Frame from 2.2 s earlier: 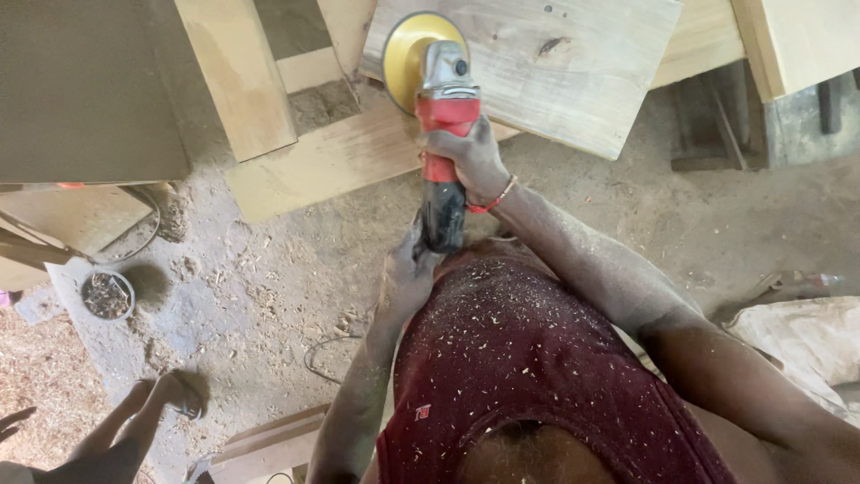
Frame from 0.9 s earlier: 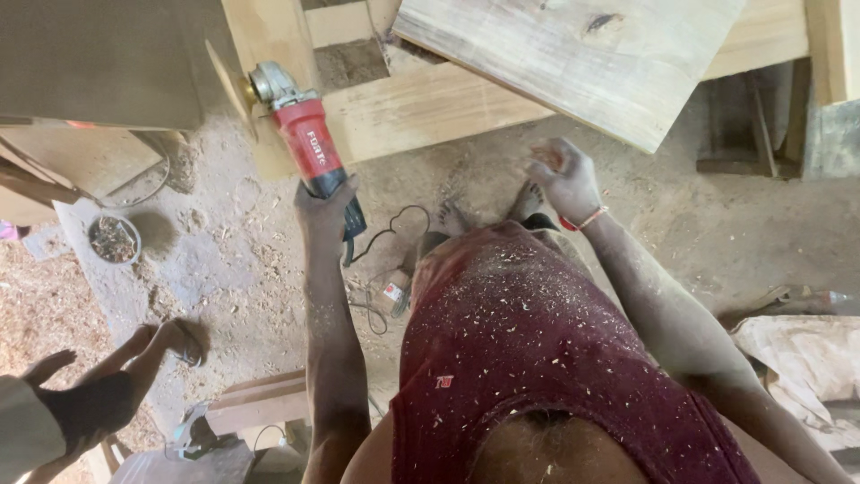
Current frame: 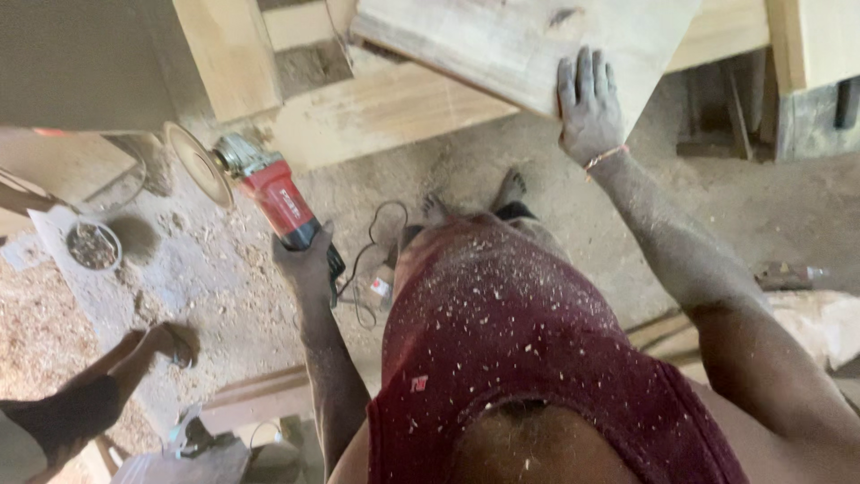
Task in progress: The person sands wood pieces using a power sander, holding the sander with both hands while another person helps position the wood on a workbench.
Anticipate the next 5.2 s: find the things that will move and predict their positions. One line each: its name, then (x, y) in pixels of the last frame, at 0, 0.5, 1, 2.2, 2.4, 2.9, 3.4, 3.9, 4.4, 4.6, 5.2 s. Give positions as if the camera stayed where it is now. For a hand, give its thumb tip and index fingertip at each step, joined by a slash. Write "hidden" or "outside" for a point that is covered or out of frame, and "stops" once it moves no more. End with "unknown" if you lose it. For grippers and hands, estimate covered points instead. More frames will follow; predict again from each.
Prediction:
red and black power sander: (273, 195) (283, 189) (298, 184) (338, 147) (339, 144) (344, 141) (371, 128) (581, 46) (691, 44) (697, 49) (760, 90)
pale wooden board with a knot: (531, 43) (584, 7) outside outside outside outside outside outside (528, 18) outside outside
left hand: (329, 225)/(303, 222) (337, 224)/(307, 216) (349, 222)/(325, 213) (385, 206)/(352, 176) (389, 202)/(355, 172) (390, 196)/(355, 164) (416, 193)/(381, 151) (572, 147)/(532, 78) (459, 32)/outside (450, 5)/outside outside
right hand: (568, 115)/(566, 61) (692, 65)/(664, 8) outside outside outside unknown

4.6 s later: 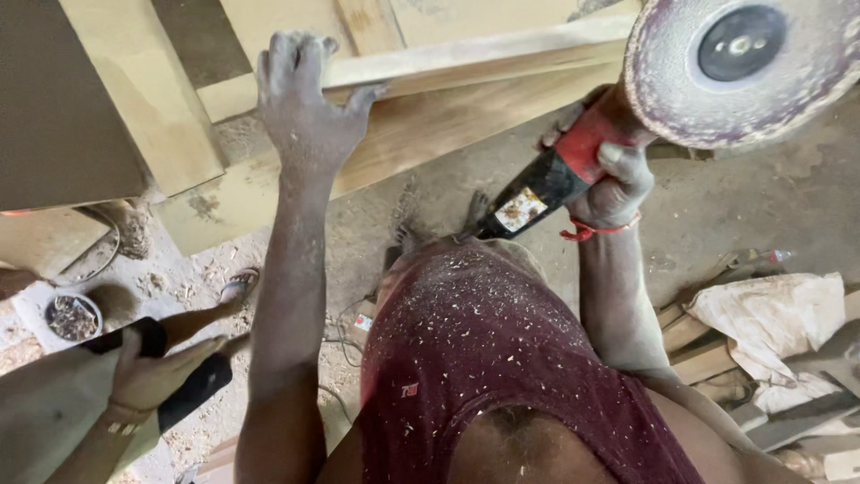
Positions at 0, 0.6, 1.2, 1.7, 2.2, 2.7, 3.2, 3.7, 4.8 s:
red and black power sander: (618, 121) (676, 165) (657, 170) (657, 172) (635, 138) (613, 117) (611, 112) (588, 78) (410, 63)
pale wooden board with a knot: (470, 70) (493, 40) (472, 45) (482, 37) (413, 23) stops
left hand: (387, 86)/(329, 49) (368, 47)/(292, 18) (359, 55)/(296, 17) (372, 55)/(303, 17) (499, 266)/(505, 210) (542, 277)/(532, 200) (531, 253)/(532, 197) (610, 163)/(622, 164) (446, 152)/(476, 157)
right hand: (605, 153)/(595, 99) (701, 212)/(638, 146) (668, 248)/(623, 150) (606, 216)/(626, 164) (577, 163)/(605, 135) (551, 142)/(586, 120) (542, 144)/(576, 108) (575, 70)/(573, 63) (375, 67)/(388, 61)

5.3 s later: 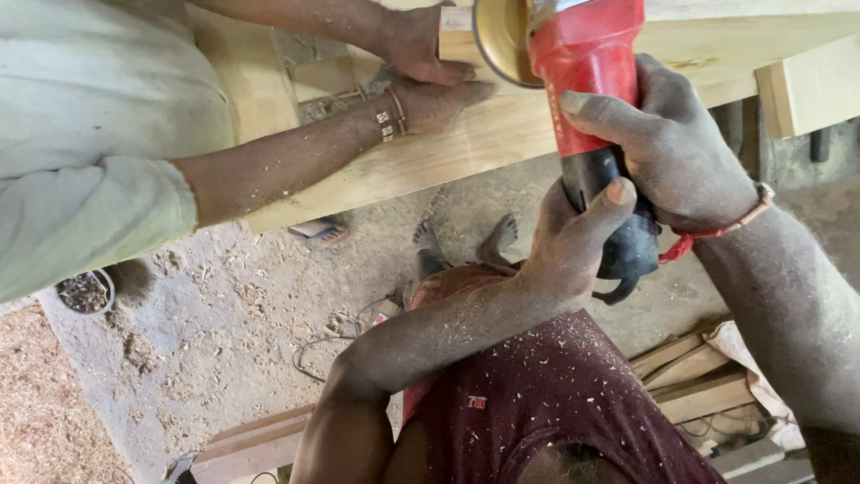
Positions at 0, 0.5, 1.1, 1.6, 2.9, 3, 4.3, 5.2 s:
red and black power sander: (591, 87) (563, 91) (692, 98) (798, 119) (601, 113) (532, 125) (807, 249) (812, 241)
left hand: (618, 187)/(627, 187) (586, 203)/(595, 207) (679, 203)/(679, 196) (759, 203)/(742, 208) (587, 225)/(613, 210) (528, 235)/(566, 214) (728, 376)/(718, 267) (741, 373)/(718, 261)
right hand: (578, 105)/(574, 95) (555, 135)/(559, 105) (694, 107)/(663, 114) (812, 110)/(774, 120) (587, 132)/(575, 133) (509, 147)/(504, 142) (812, 285)/(818, 216) (808, 280)/(820, 214)

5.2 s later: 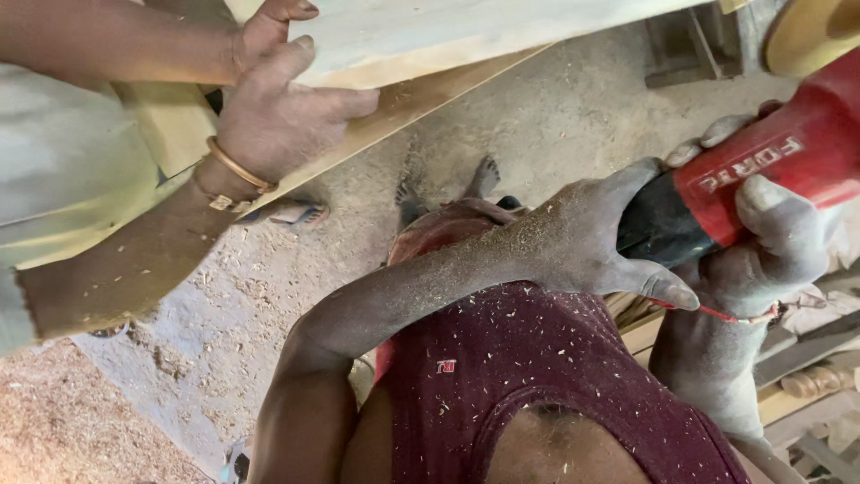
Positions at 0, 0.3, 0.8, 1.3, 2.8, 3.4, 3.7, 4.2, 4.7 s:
red and black power sander: (766, 155) (790, 140) (737, 84) (747, 9) (441, 24) outside outside (704, 4) (827, 20)
left hand: (689, 312)/(675, 190) (706, 314)/(697, 187) (697, 242)/(674, 199) (749, 156)/(720, 127) (509, 139)/(516, 119) (515, 136)/(524, 107) (597, 134)/(594, 110) (727, 140)/(701, 128) (851, 125)/(807, 131)
right hand: (760, 200)/(776, 121) (768, 190)/(776, 121) (704, 106)/(690, 77) outside (414, 26)/(421, 41) (437, 24)/(443, 28) (527, 10)/(520, 26) (695, 3)/(667, 25) outside/(805, 6)

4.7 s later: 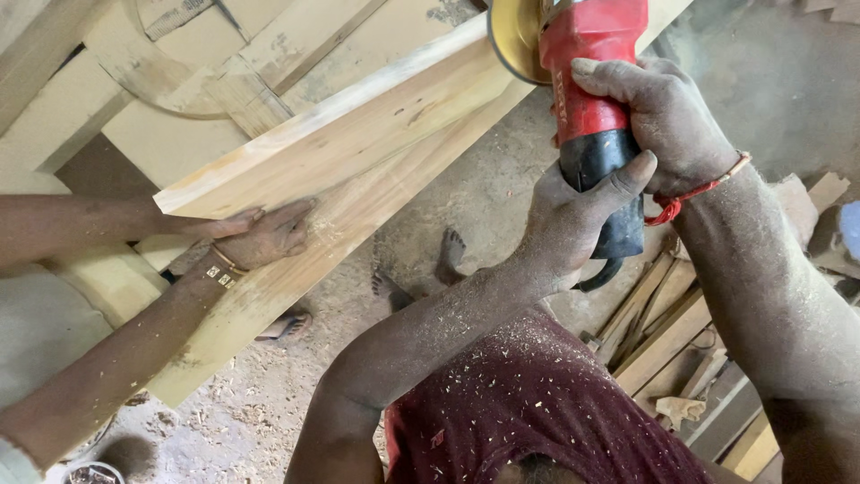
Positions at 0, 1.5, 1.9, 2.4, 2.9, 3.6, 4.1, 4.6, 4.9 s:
red and black power sander: (591, 87) (442, 185) (581, 210) (614, 204) (650, 216) (692, 257) (726, 272) (725, 307) (727, 330)
pale wooden board with a knot: (370, 121) (370, 121) (370, 121) (370, 121) (370, 121) (375, 153) (359, 108) (407, 88) (444, 22)
left hand: (639, 164)/(628, 164) (488, 352)/(450, 245) (518, 348)/(490, 247) (500, 291)/(505, 239) (451, 276)/(440, 238) (308, 175)/(315, 172) (206, 173)/(234, 138) (237, 104)/(267, 92) (258, 4)/outside
right hand: (587, 69)/(576, 77) (419, 259)/(403, 210) (600, 213)/(577, 169) (632, 205)/(609, 167) (664, 231)/(659, 172) (693, 281)/(691, 232) (711, 300)/(714, 256) (704, 325)/(717, 283) (707, 349)/(720, 314)

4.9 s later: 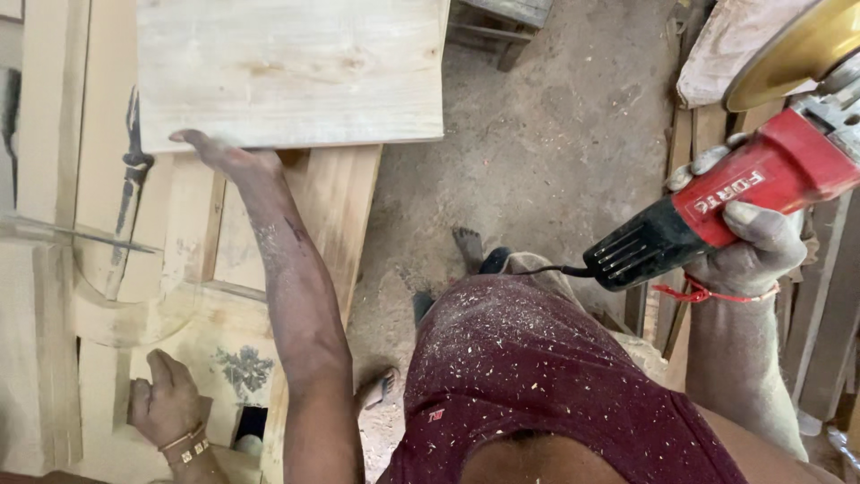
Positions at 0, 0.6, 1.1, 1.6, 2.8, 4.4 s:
red and black power sander: (752, 175) (730, 162) (711, 154) (657, 117) (420, 150) (567, 92)
pale wooden board with a knot: (289, 60) (314, 28) (280, 213) stops
tan rough wooden board: (20, 350) (20, 350) (20, 350) (20, 350) (20, 350) (310, 232)
left hand: (174, 138)/(196, 110) (379, 92)/(289, 77) (379, 133)/(312, 107) (435, 216)/(404, 193) (476, 243)/(449, 213) (247, 304)/(235, 331)
right hand: (735, 209)/(739, 158) (720, 196)/(717, 145) (685, 201)/(685, 146) (653, 137)/(634, 94) (407, 185)/(398, 166) (560, 110)/(544, 78)

